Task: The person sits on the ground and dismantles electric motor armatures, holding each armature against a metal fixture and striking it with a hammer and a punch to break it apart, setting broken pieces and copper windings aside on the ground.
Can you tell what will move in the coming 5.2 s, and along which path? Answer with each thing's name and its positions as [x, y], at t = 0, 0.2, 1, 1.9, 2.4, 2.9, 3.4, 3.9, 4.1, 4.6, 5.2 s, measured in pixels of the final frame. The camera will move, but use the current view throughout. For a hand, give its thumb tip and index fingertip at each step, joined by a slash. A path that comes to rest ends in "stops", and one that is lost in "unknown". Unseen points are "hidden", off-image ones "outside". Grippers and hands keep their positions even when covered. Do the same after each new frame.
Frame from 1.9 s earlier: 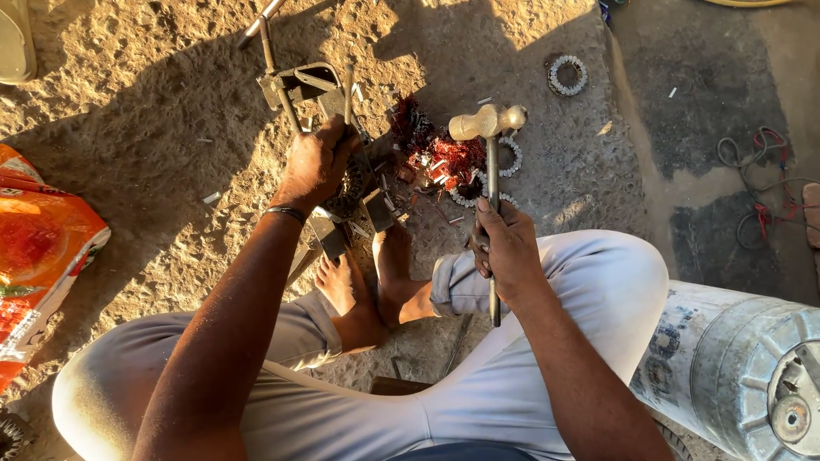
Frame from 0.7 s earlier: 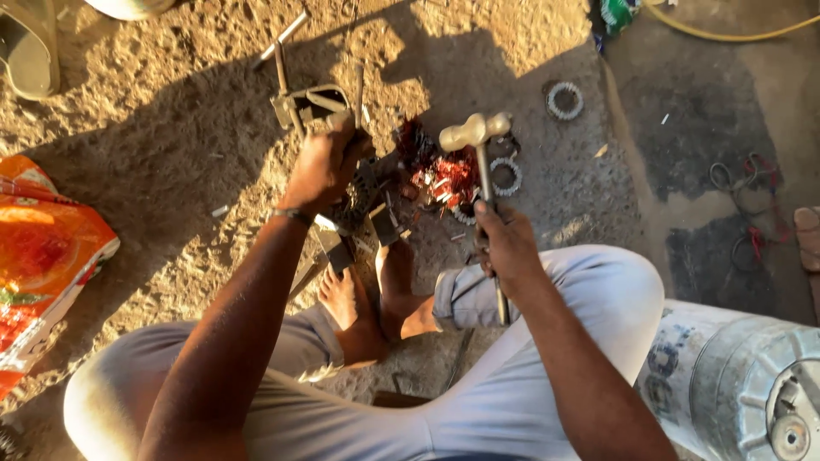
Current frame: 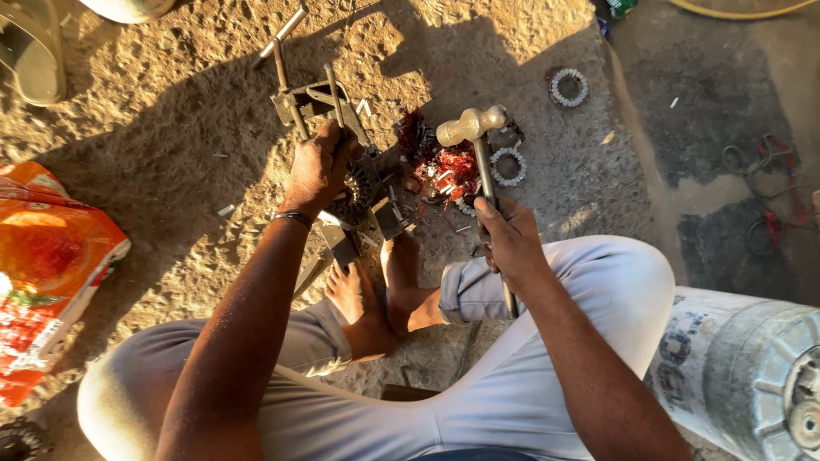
ball-peen hammer: [484, 172] [482, 170] [442, 126] [491, 143] [448, 81] [472, 167] [490, 140] [439, 120] [472, 168] [469, 169] [484, 151]
steel punch rod: [337, 106] [333, 108] [362, 131] [352, 130] [355, 124] [332, 85] [350, 120] [349, 125] [352, 123] [323, 102] [330, 113]
left hand: [352, 142]/[349, 144] [350, 138]/[348, 141] [360, 149]/[359, 149] [352, 147]/[350, 146] [352, 149]/[350, 147] [346, 120]/[345, 121] [346, 141]/[346, 140] [348, 147]/[345, 147] [356, 142]/[352, 123] [333, 130]/[334, 132] [334, 135]/[342, 139]
right hand: [480, 203]/[483, 227] [478, 203]/[483, 228] [454, 165]/[461, 182] [486, 178]/[484, 204] [474, 111]/[473, 147] [469, 193]/[471, 214] [490, 172]/[488, 195] [445, 163]/[457, 185] [468, 195]/[471, 214] [464, 197]/[470, 221] [480, 182]/[482, 206]

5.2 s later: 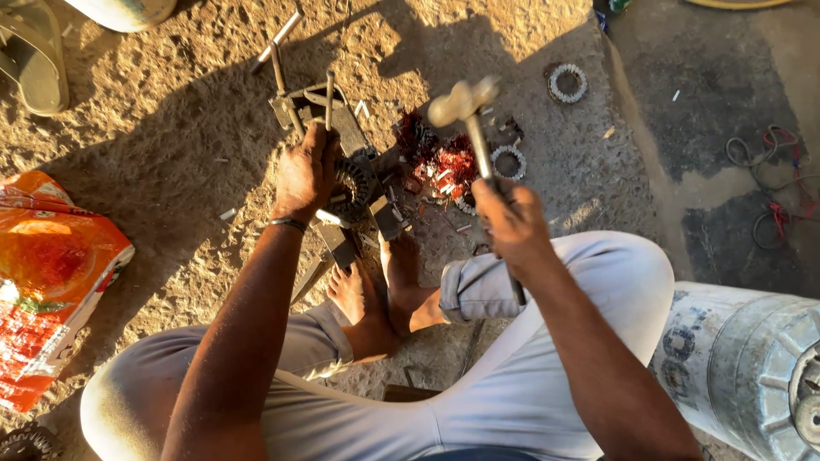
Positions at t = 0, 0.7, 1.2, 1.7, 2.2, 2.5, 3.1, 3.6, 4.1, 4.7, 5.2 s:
ball-peen hammer: [480, 150] [464, 137] [463, 167] [465, 167] [614, 6] [442, 140] [460, 177] [512, 143] [458, 185] [484, 168] [559, 149]
steel punch rod: [328, 115] [338, 126] [301, 103] [309, 114] [324, 127] [330, 133] [341, 130] [376, 160] [360, 149] [377, 161] [388, 163]
left hand: [332, 137]/[340, 141] [337, 143]/[339, 142] [317, 129]/[319, 128] [321, 139]/[324, 137] [327, 149]/[336, 141] [324, 149]/[318, 131] [364, 158]/[357, 156] [376, 175]/[378, 153] [371, 172]/[370, 167] [378, 179]/[377, 173] [386, 186]/[389, 173]
right hand: [477, 181]/[480, 205] [458, 179]/[462, 203] [458, 197]/[465, 222] [461, 196]/[463, 219] [521, 73]/[498, 114] [440, 184]/[447, 202] [454, 207]/[460, 230] [502, 190]/[497, 206] [458, 217]/[476, 242] [483, 201]/[486, 223] [495, 207]/[511, 232]

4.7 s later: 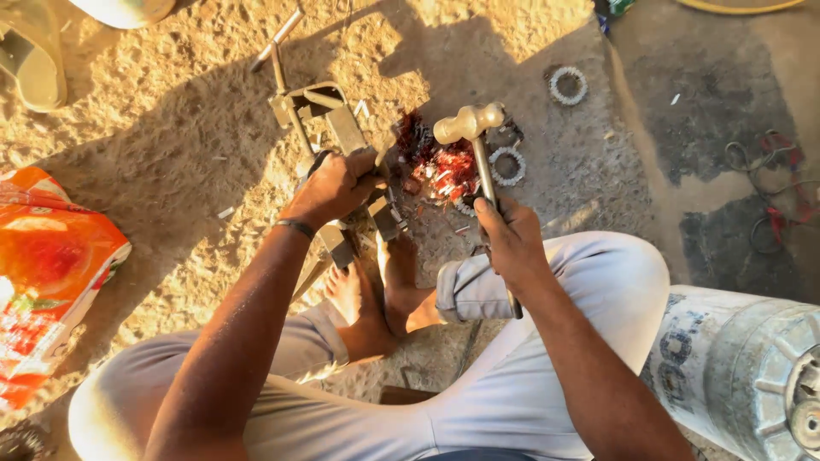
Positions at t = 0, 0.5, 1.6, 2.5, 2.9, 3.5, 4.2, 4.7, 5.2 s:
ball-peen hammer: [483, 169] [559, 152] [493, 185] [733, 179] [493, 205] [496, 197] [456, 223] [617, 206] [767, 272]
steel punch rod: [377, 161] [387, 163] [381, 158] [399, 177] [397, 172] [399, 172] [397, 191] [404, 182] [405, 182]
left hand: [377, 180]/[376, 173] [385, 186]/[389, 174] [383, 182]/[388, 178] [391, 190]/[396, 191] [391, 187]/[396, 190] [389, 192]/[396, 197] [385, 201]/[396, 211] [387, 195]/[406, 198] [387, 194]/[408, 194]
right hand: [482, 203]/[485, 224] [494, 209]/[510, 234] [486, 218]/[489, 244] [602, 230]/[594, 248] [489, 240]/[493, 258] [491, 233]/[496, 257] [467, 255]/[473, 269] [556, 251]/[545, 256] [671, 278]/[632, 288]

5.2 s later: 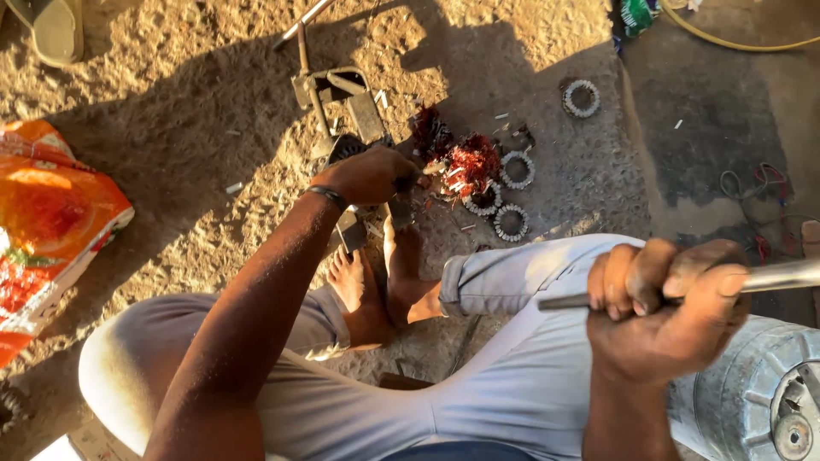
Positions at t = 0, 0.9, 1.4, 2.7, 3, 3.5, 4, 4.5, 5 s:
ball-peen hammer: [782, 275] [524, 205] [535, 203] [508, 227] [541, 210] [535, 207] [519, 219] [495, 226] [541, 206]
steel punch rod: [420, 173] [418, 158] [395, 143] [420, 181] [436, 154] [421, 168] [422, 176] [419, 176] [427, 162]
left hand: [401, 183]/[421, 185] [407, 179]/[409, 185] [393, 172]/[395, 182] [406, 187]/[418, 192] [418, 176]/[425, 184] [401, 182]/[406, 199] [404, 183]/[412, 198] [404, 184]/[413, 194] [406, 180]/[411, 192]
right hand: [688, 277]/[646, 286] [511, 235]/[509, 259] [518, 235]/[515, 261] [500, 258]/[501, 274] [525, 241]/[521, 266] [524, 240]/[518, 266] [523, 252]/[520, 280] [493, 259]/[495, 277] [532, 232]/[528, 260]

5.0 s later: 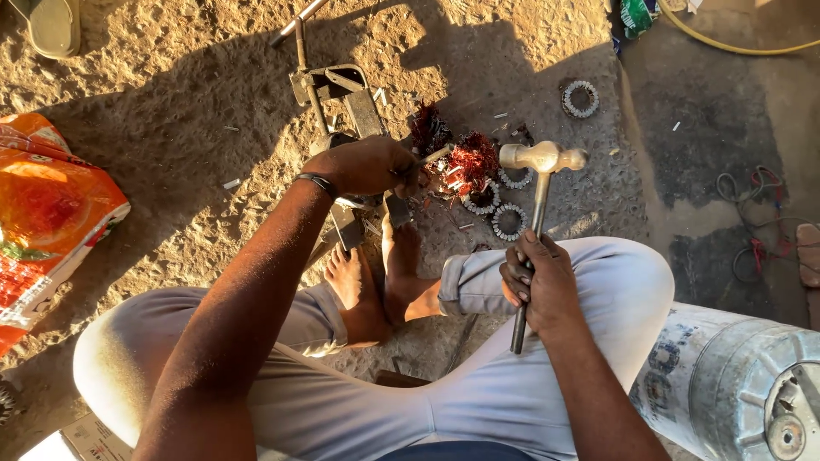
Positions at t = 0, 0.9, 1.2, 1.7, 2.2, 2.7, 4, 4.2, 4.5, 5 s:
ball-peen hammer: [539, 205] [515, 226] [776, 301] [519, 219] [510, 221] [502, 222] [504, 227] [503, 225] [565, 214] [498, 224]
steel punch rod: [425, 160] [423, 176] [425, 177] [419, 158] [400, 126] [332, 139] [407, 125] [411, 139] [420, 167] [425, 162]
left hand: [404, 177]/[409, 189] [399, 189]/[408, 198] [396, 190]/[409, 200] [393, 178]/[413, 180] [385, 141]/[392, 139] [352, 150]/[353, 143] [408, 142]/[408, 151] [409, 156]/[418, 156] [422, 174]/[427, 173] [422, 171]/[432, 165]
right hand: [530, 231]/[526, 259] [516, 260]/[514, 281] [750, 287]/[691, 292] [507, 250]/[507, 277] [500, 248]/[500, 276] [491, 245]/[491, 268] [494, 246]/[492, 273] [493, 248]/[492, 273] [553, 252]/[535, 273] [492, 257]/[486, 269]

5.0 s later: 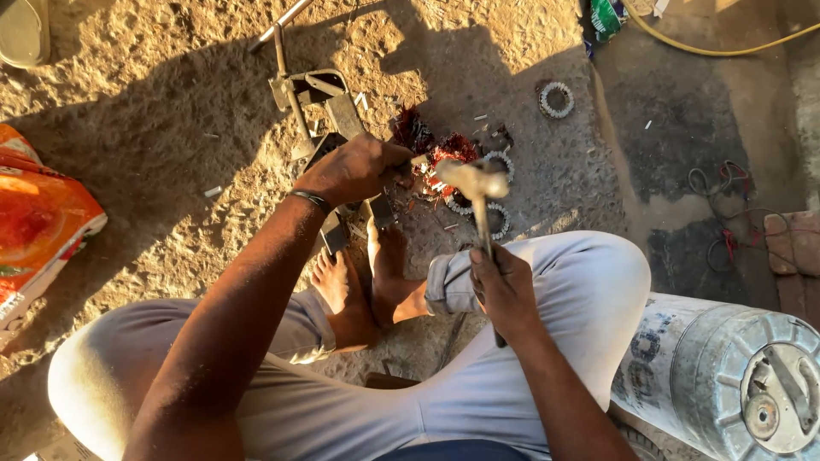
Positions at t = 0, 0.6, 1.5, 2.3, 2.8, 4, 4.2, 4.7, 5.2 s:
ball-peen hammer: [482, 222] [509, 206] [507, 209] [477, 242] [497, 232] [478, 243] [475, 249] [505, 242] [492, 241]
steel punch rod: [407, 164] [417, 151] [410, 176] [416, 187] [402, 148] [417, 192] [414, 195] [414, 139] [407, 157]
left hand: [405, 172]/[415, 166] [414, 166]/[409, 168] [410, 182]/[407, 176] [407, 180]/[407, 183] [400, 161]/[400, 165] [410, 191]/[418, 196] [413, 184]/[419, 189] [408, 151]/[410, 156] [399, 176]/[402, 180]
right hand: [477, 254]/[472, 267] [505, 232]/[496, 263] [509, 237]/[495, 265] [471, 270]/[471, 295] [491, 258]/[486, 287] [471, 279]/[477, 305] [473, 282]/[470, 311] [494, 263]/[489, 293] [482, 266]/[478, 294]

